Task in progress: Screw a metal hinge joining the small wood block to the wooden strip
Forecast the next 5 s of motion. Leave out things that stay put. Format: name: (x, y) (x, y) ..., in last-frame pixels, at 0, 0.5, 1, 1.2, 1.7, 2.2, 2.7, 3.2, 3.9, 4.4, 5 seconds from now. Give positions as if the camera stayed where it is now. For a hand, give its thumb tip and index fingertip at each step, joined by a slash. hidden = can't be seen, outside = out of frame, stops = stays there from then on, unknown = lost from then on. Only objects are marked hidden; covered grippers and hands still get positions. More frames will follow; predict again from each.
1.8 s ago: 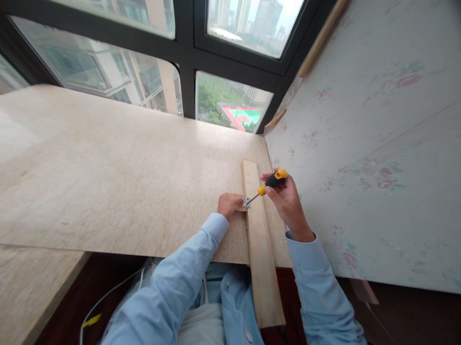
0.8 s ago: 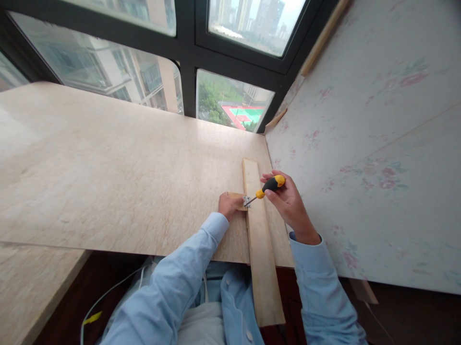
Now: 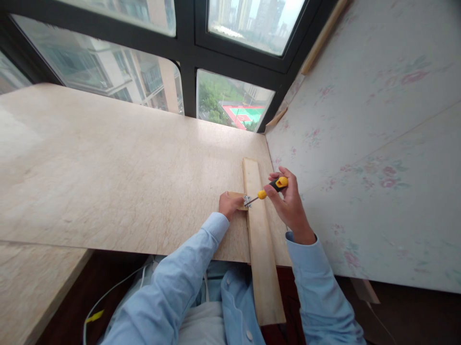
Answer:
yellow and black screwdriver: (267, 191) (267, 191) (267, 192) (267, 193) (267, 193) (271, 191) (281, 188) (268, 182) (261, 186) stops
right hand: (266, 188)/(278, 168) (273, 187)/(279, 167) (271, 191)/(279, 168) (264, 191)/(273, 174) (262, 189)/(276, 172) (269, 187)/(281, 170) (284, 183)/(297, 172) (272, 180)/(280, 170) (266, 188)/(266, 166) (259, 190)/(264, 177) (263, 178)/(271, 174)

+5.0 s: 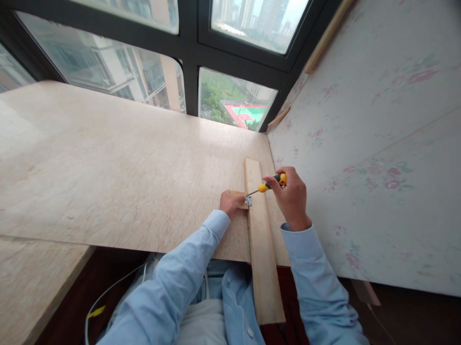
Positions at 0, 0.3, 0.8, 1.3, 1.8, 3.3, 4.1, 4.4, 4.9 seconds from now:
yellow and black screwdriver: (267, 186) (267, 184) (266, 183) (280, 182) (284, 187) (276, 199) (274, 202) stops
left hand: (246, 198)/(238, 195) (247, 199)/(238, 194) (247, 198)/(238, 194) (247, 198)/(238, 194) (246, 199)/(239, 194) (237, 198)/(230, 185) (236, 213)/(236, 188) (235, 211)/(235, 187) (233, 207)/(234, 184)
right hand: (266, 178)/(273, 173) (272, 180)/(277, 163) (269, 181)/(276, 160) (286, 171)/(296, 172) (283, 190)/(295, 188) (272, 190)/(273, 188) (268, 192)/(274, 191) (265, 215)/(272, 203) (248, 241)/(262, 225)

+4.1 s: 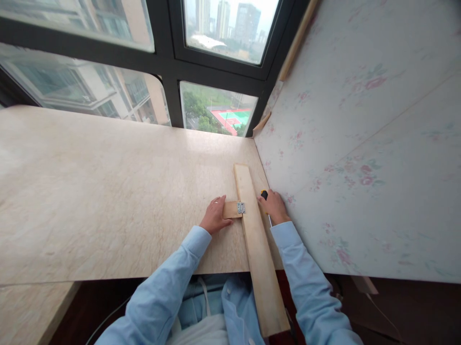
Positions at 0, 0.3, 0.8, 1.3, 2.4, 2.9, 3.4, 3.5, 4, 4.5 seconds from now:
small hinged wood block: (232, 210) (231, 209) (228, 208) (235, 201) (249, 207) (249, 207) (248, 207) (247, 206) (237, 201) (227, 212)
left hand: (231, 222)/(228, 196) (229, 220)/(227, 196) (227, 217)/(225, 193) (236, 210)/(234, 180) (246, 217)/(241, 185) (238, 219)/(234, 209) (234, 236)/(237, 238) stops
right hand: (259, 197)/(266, 195) (259, 221)/(264, 207) (245, 250)/(257, 231) (241, 249)/(256, 231) (241, 250)/(255, 231) (256, 225)/(257, 208) (252, 217)/(249, 198) (252, 216)/(250, 196) (232, 210)/(227, 189) (218, 221)/(212, 204)

